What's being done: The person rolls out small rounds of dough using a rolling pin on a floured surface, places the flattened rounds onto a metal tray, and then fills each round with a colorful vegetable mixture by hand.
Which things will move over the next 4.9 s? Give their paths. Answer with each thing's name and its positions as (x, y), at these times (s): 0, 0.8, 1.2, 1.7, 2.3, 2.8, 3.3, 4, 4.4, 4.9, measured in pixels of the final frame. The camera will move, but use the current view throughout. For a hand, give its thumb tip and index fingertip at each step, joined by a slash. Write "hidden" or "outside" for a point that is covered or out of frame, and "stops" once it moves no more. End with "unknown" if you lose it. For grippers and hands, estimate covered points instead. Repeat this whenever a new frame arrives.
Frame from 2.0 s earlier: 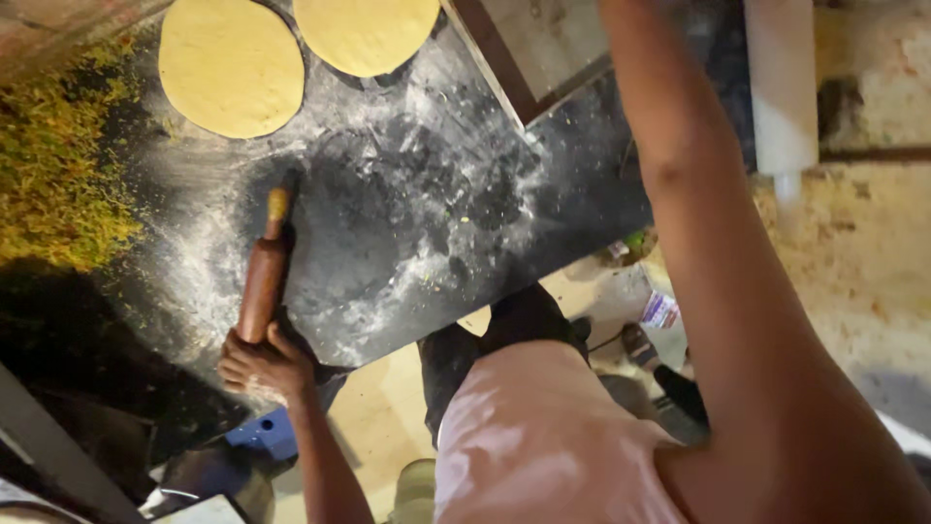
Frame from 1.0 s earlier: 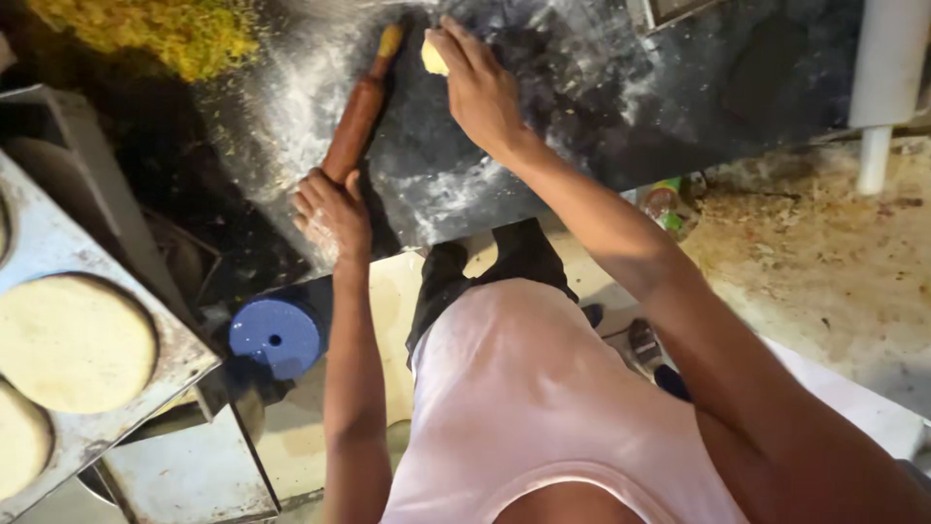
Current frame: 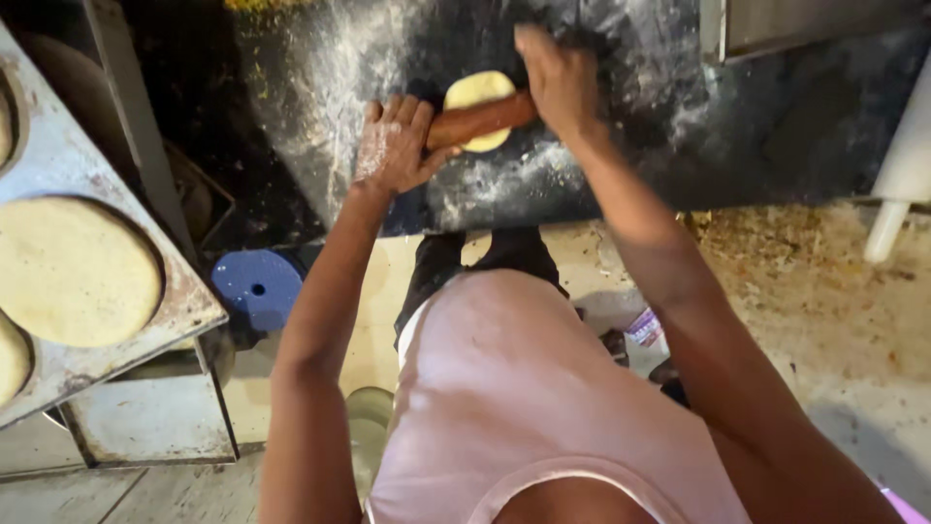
wooden rolling pin: (480, 119) (458, 160) (461, 200) (440, 90) (425, 55) (430, 195) (430, 202) (444, 92) (421, 2) (428, 142)
yellow dough piece: (480, 109) (480, 109) (463, 115) (427, 49) (427, 49) (442, 74) (350, 60) (424, 48) stops
left hand: (448, 146)/(421, 110) (434, 187)/(411, 156) (434, 219)/(415, 182) (418, 120)/(384, 82) (395, 67)/(353, 34) (397, 216)/(381, 180) (405, 231)/(384, 194) (414, 124)/(381, 89) outside (395, 165)/(368, 133)
right hand: (524, 44)/(520, 30) (496, 60)/(508, 26) (467, 75)/(468, 69) (488, 47)/(491, 43) (484, 8)/(485, 1) (426, 36)/(435, 17) (362, 122)/(347, 110) (508, 47)/(514, 28) outside (484, 103)/(487, 99)

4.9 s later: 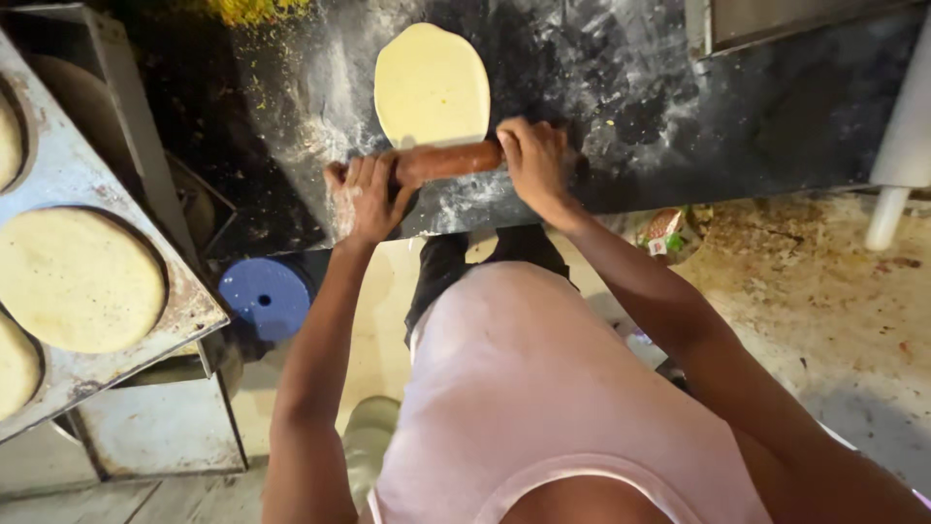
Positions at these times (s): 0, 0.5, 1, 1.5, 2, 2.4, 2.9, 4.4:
wooden rolling pin: (448, 160) (339, 108) (340, 113) (473, 110) (461, 53) (472, 155) (429, 32) (335, 88)
yellow dough piece: (432, 90) (445, 107) (468, 107) (441, 82) stops
deep rectangular metal tray: (786, 17) (786, 17) (786, 17) (786, 17) (786, 17) (786, 17) (786, 17) (678, 12)
left hand: (416, 184)/(389, 153) (339, 157)/(303, 153) (338, 161)/(301, 153) (447, 137)/(409, 109) (404, 37)/(356, 18) (445, 179)/(416, 150) outside (343, 129)/(294, 124)
right hand: (502, 121)/(505, 117) (444, 65)/(455, 52) (502, 118)/(513, 76) (526, 44)/(523, 36) outside (529, 132)/(526, 133) outside outside/(729, 5)

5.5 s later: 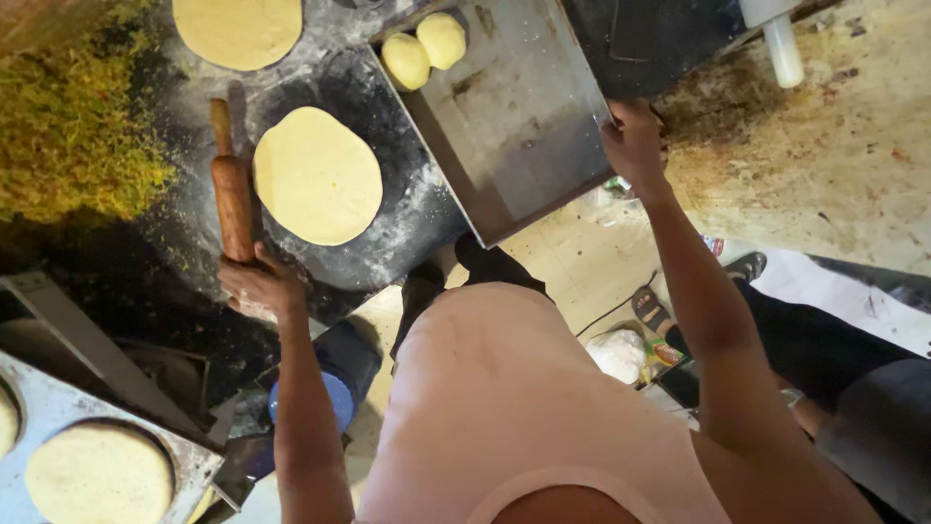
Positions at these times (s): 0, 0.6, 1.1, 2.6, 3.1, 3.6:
wooden rolling pin: (233, 208) (198, 187) (226, 222) (219, 224) (201, 228) (206, 190)
deep rectangular metal tray: (498, 114) (492, 85) stops
left hand: (259, 241)/(220, 255) (251, 243)/(202, 228) (275, 262)/(228, 236) (257, 267)/(212, 257) (254, 273)/(199, 268) (250, 254)/(203, 245)
right hand: (603, 124)/(601, 97) (255, 216)/(237, 201) outside outside unknown

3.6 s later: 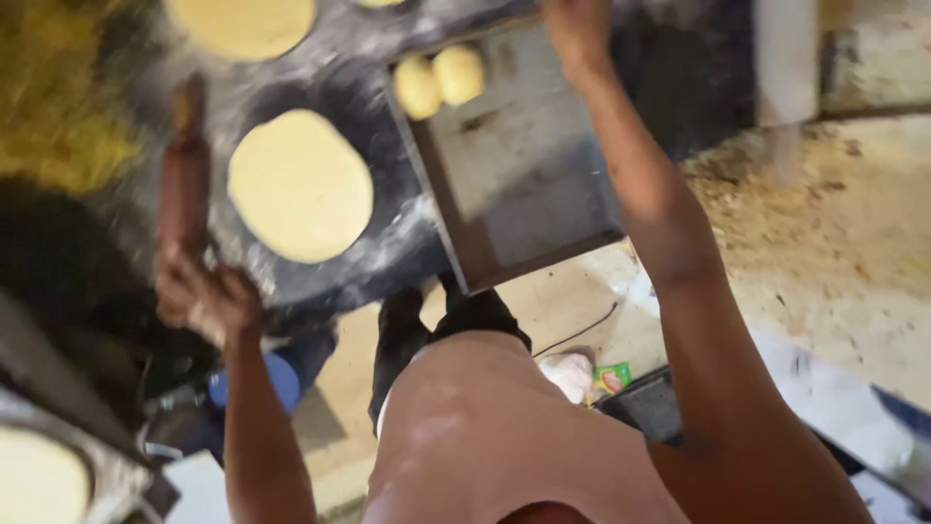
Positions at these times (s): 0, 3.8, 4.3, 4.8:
wooden rolling pin: (183, 196) (208, 194) (209, 215) (197, 228)
left hand: (224, 269)/(173, 255) (246, 255)/(195, 242) (250, 250)/(199, 239) (241, 254)/(188, 245)
right hand: (507, 6)/(517, 10) (450, 119)/(449, 105) unknown

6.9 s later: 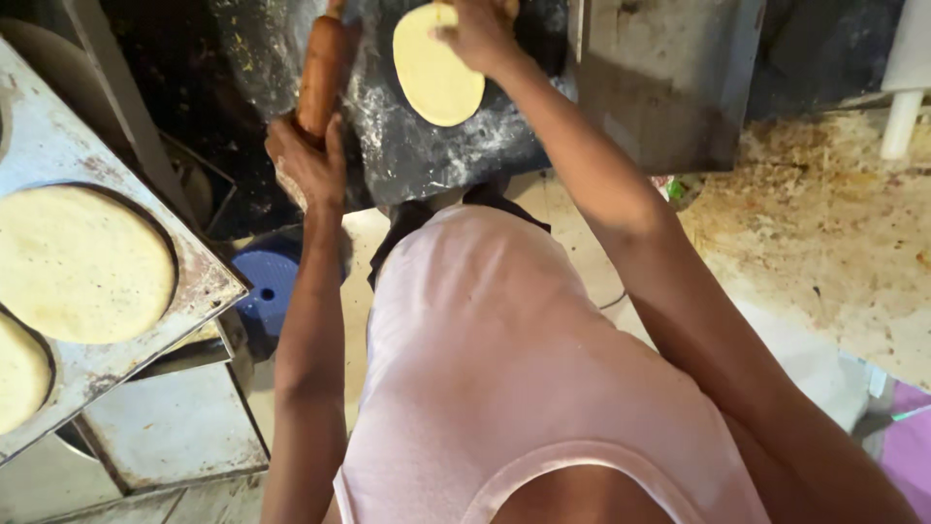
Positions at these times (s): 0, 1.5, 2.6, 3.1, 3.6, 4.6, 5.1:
wooden rolling pin: (321, 77) outside (436, 166) (423, 38) (422, 10) (427, 157) (413, 29)
yellow dough piece: (438, 64) (431, 23) (449, 20) (408, 3) (408, 3) (391, 54) outside
left hand: (341, 119)/(297, 118) (390, 1)/outside (419, 190)/(394, 145) (411, 74)/(361, 30) outside (401, 180)/(373, 144) (386, 36)/(343, 7)
right hand: (428, 34)/(438, 12) outside outside outside outside outside outside

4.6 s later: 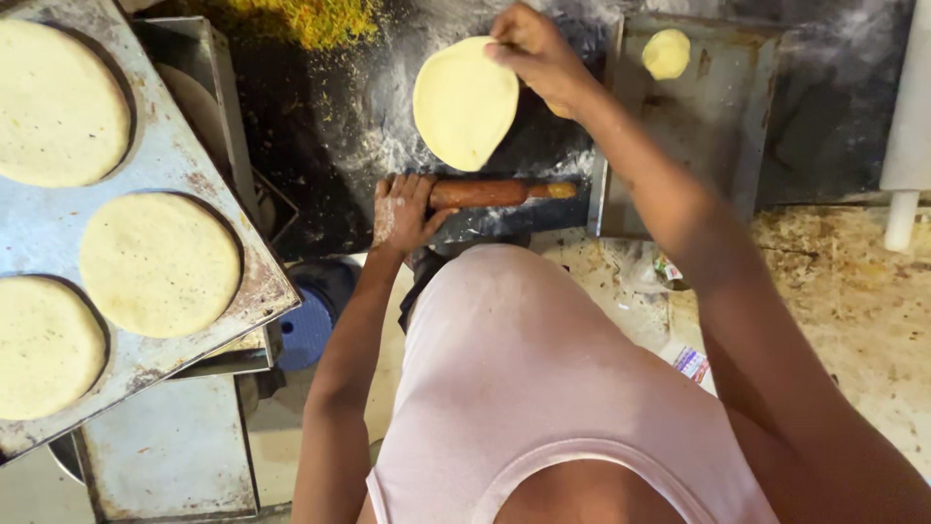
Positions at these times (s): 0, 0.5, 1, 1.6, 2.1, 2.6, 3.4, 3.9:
wooden rolling pin: (477, 194) (475, 88) (470, 109) (438, 65) (452, 142) (455, 37) (349, 136) (374, 123)
yellow dough piece: (465, 102) (455, 36) (455, 36) (455, 36) (455, 36) (455, 36) (456, 117) outside
left hand: (453, 211)/(431, 179) (453, 92)/(419, 68) (452, 127)/(410, 100) (375, 47)/(341, 27) (429, 161)/(402, 134) (407, 27)/outside (360, 174)/(319, 180) (381, 155)/(333, 152)
right hand: (487, 54)/(496, 43) (521, 36)/(524, 20) (529, 77)/(529, 73) unknown

